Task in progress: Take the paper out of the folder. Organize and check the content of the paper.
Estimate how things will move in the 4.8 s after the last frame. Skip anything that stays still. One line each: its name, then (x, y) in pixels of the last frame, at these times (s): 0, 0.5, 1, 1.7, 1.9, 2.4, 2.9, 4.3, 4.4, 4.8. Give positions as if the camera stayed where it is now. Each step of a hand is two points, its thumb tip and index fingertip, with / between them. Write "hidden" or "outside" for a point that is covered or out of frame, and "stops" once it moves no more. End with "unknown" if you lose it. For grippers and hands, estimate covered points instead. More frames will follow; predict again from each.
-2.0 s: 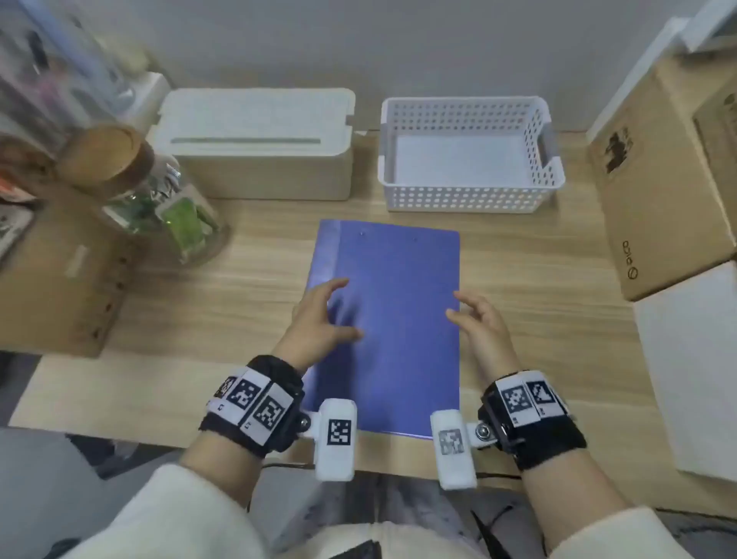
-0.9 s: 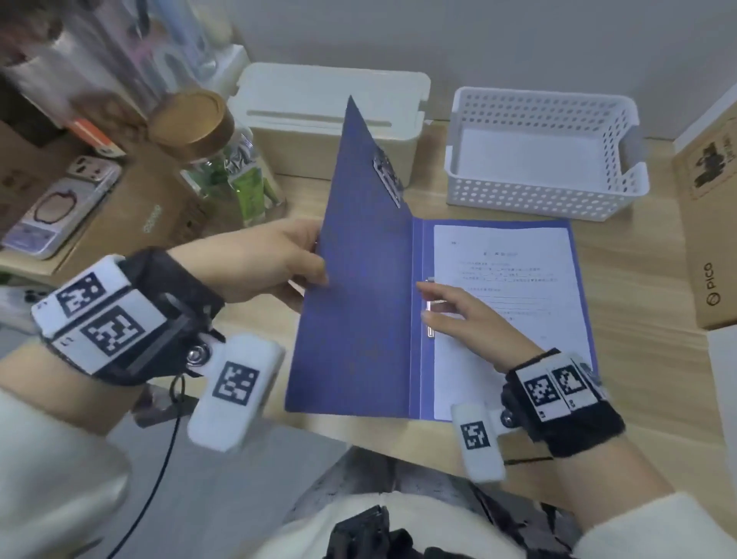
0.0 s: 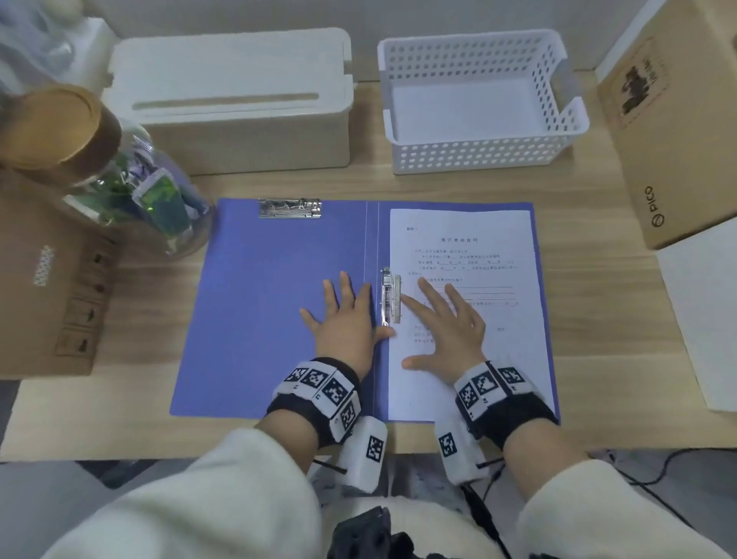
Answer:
printed form sheet with title: (466, 305) (466, 305) (466, 305) (466, 305) (466, 305) (493, 315) (517, 308) (435, 218) (433, 223) (438, 235)
left hand: (390, 323)/(365, 278) (391, 324)/(367, 282) (398, 337)/(358, 285) (353, 269)/(359, 261) (370, 337)/(382, 342) (420, 332)/(421, 341) (454, 343)/(445, 346) (364, 282)/(375, 256) (360, 283)/(376, 258) (346, 271)/(368, 256)
right hand: (399, 361)/(402, 290) (401, 362)/(401, 291) (400, 362)/(400, 292) (400, 363)/(400, 292) (428, 321)/(433, 281) (513, 318)/(533, 295) (544, 320)/(550, 307) (527, 245)/(546, 249) (529, 247)/(543, 253) (537, 254)/(548, 244)

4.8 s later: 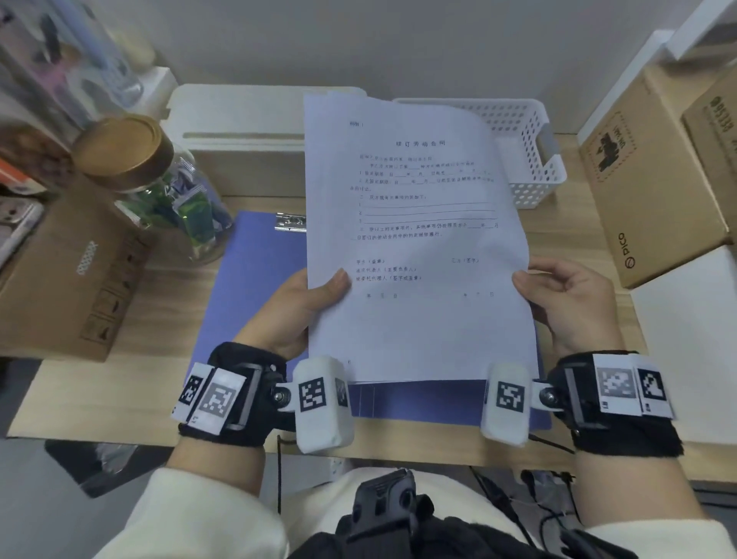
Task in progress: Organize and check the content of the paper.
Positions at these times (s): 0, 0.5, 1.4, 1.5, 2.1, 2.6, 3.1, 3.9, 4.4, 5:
printed form sheet with title: (420, 242) (419, 241) (493, 315) (431, 302) stops
contract page with blank lines and text: hidden hidden (337, 243) (345, 248) (360, 242) (352, 286) (334, 300) (310, 301) (336, 305) (440, 240)
printed text page: hidden hidden hidden hidden hidden hidden hidden hidden (255, 288) (308, 306)
left hand: (346, 274)/(366, 266) (345, 276)/(361, 270) (289, 281)/(311, 268) (297, 281)/(319, 269) (285, 288)/(325, 277) (274, 306)/(301, 287) (271, 330)/(291, 315) (263, 340)/(265, 322) (255, 336)/(260, 319) (267, 329)/(242, 313)
right hand: (511, 275)/(518, 265) (499, 280)/(513, 277) (551, 332)/(569, 318) (550, 314)/(566, 303) (459, 285)/(470, 271) (436, 290)/(438, 280) (413, 308)/(423, 296) (393, 337)/(390, 326) (382, 337)/(386, 342) (455, 303)/(445, 290)

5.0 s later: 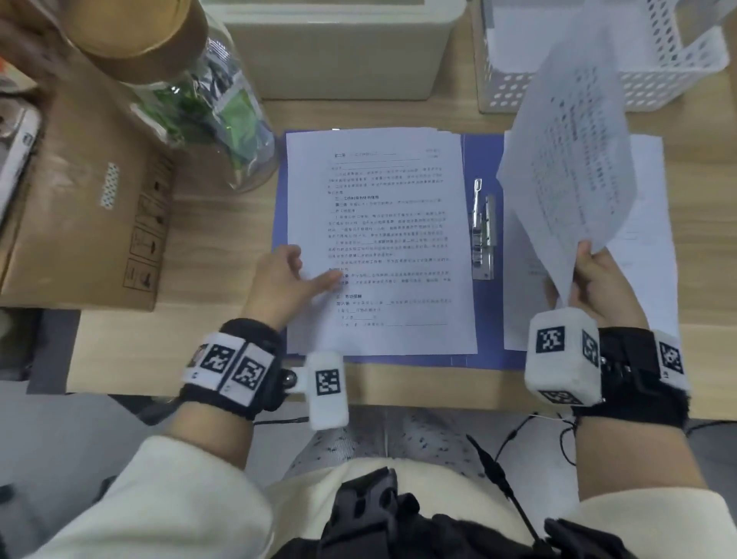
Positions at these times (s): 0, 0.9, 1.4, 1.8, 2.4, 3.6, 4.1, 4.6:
contract page with blank lines and text: (570, 156) (530, 164) (473, 183) (434, 193) (443, 202) (490, 180) (550, 204) (563, 196)
printed text page: (382, 242) (396, 239) (358, 244) (330, 174) hidden hidden hidden hidden
left hand: (340, 271)/(301, 251) (338, 273)/(316, 272) (325, 272)/(310, 259) (320, 248)/(322, 223) (384, 283)/(386, 222) (307, 235)/(330, 239) (342, 312)/(297, 282) (340, 312)/(311, 288)
right hand: (579, 238)/(569, 223) (547, 242)/(529, 228) (524, 260)/(519, 251) (504, 261)/(503, 255) (485, 254)/(470, 235) (513, 240)/(521, 224) (577, 247)/(540, 250) (587, 249)/(541, 245)

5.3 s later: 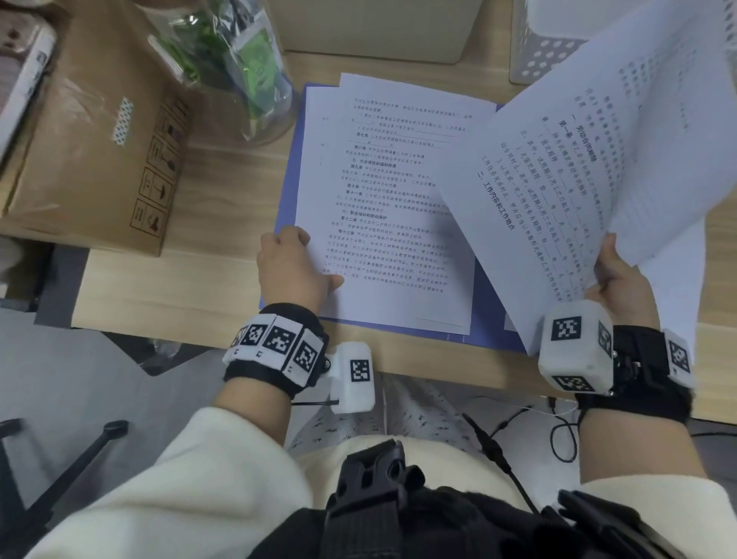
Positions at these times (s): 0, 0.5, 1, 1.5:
contract page with blank lines and text: (582, 167) (610, 191) (599, 180) (566, 138)
printed text page: (397, 207) (387, 201) stops
left hand: (341, 276)/(306, 239) (324, 272)/(287, 235) (304, 253)/(295, 253) (317, 251)/(317, 225)
right hand: (609, 228)/(563, 225) (625, 251)/(573, 243) (621, 234)/(571, 237) (600, 183)/(579, 173)

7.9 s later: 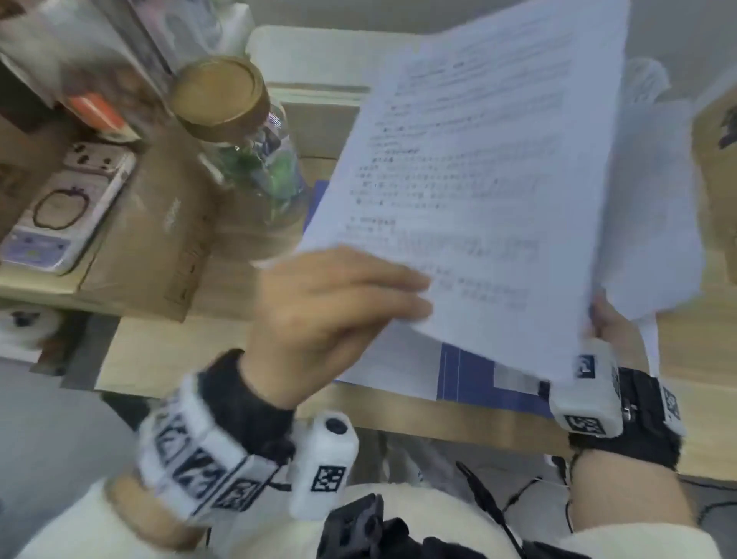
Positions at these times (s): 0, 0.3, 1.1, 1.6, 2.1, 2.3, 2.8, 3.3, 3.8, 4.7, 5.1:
contract page with blank lines and text: hidden (608, 246) (481, 259) (437, 289) (417, 286) (444, 246) (561, 244) (584, 250) (561, 248) (425, 231) (428, 212)
short printed form sheet: hidden hidden hidden hidden hidden hidden (385, 271) (390, 269) (389, 274) (416, 260) (429, 254)
sparsely printed sheet: hidden hidden hidden hidden hidden hidden hidden (339, 206) (339, 206) (322, 336) (216, 318)

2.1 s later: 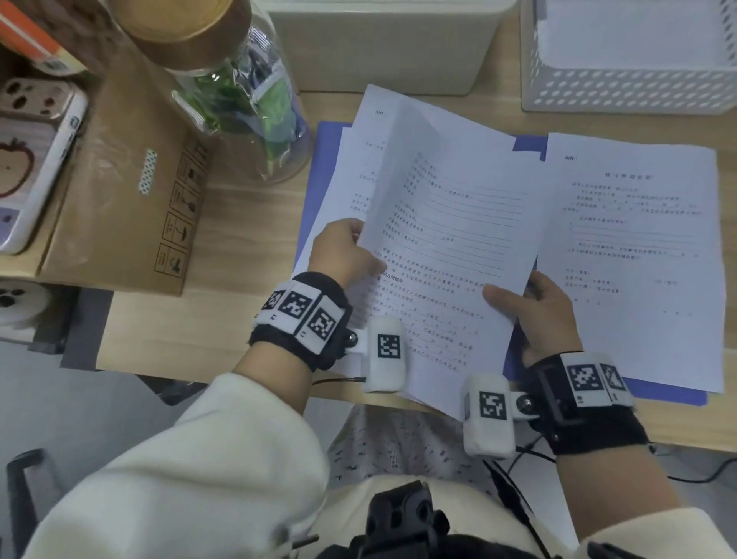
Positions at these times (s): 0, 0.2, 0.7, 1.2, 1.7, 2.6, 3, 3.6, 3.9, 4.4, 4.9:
contract page with blank lines and text: (443, 248) (481, 200) (626, 193) (656, 200) (630, 198) (460, 182) (466, 157) (515, 92) (727, 137) outside (701, 235)
short printed form sheet: hidden hidden (404, 232) (411, 229) (410, 236) (443, 218) (460, 210) stops
sparsely printed sheet: hidden hidden hidden (348, 153) (348, 153) (335, 314) (210, 297) hidden hidden hidden hidden
left hand: (385, 258)/(375, 233) (396, 229)/(399, 205) (355, 289)/(304, 246) (343, 274)/(321, 273) (350, 262)/(309, 249) (323, 330)/(329, 295) (91, 307)/(108, 313) (294, 230)/(323, 171) (473, 220)/(527, 182) (571, 255)/(587, 258) (550, 280)/(565, 285)
right hand: (483, 290)/(499, 269) (494, 283)/(493, 264) (626, 270)/(620, 269) (625, 283)/(581, 286) (589, 279)/(533, 280) (434, 273)/(401, 274) (458, 248)/(426, 272) (579, 210)/(585, 164) (722, 256)/(721, 208) outside (706, 299)/(711, 273)

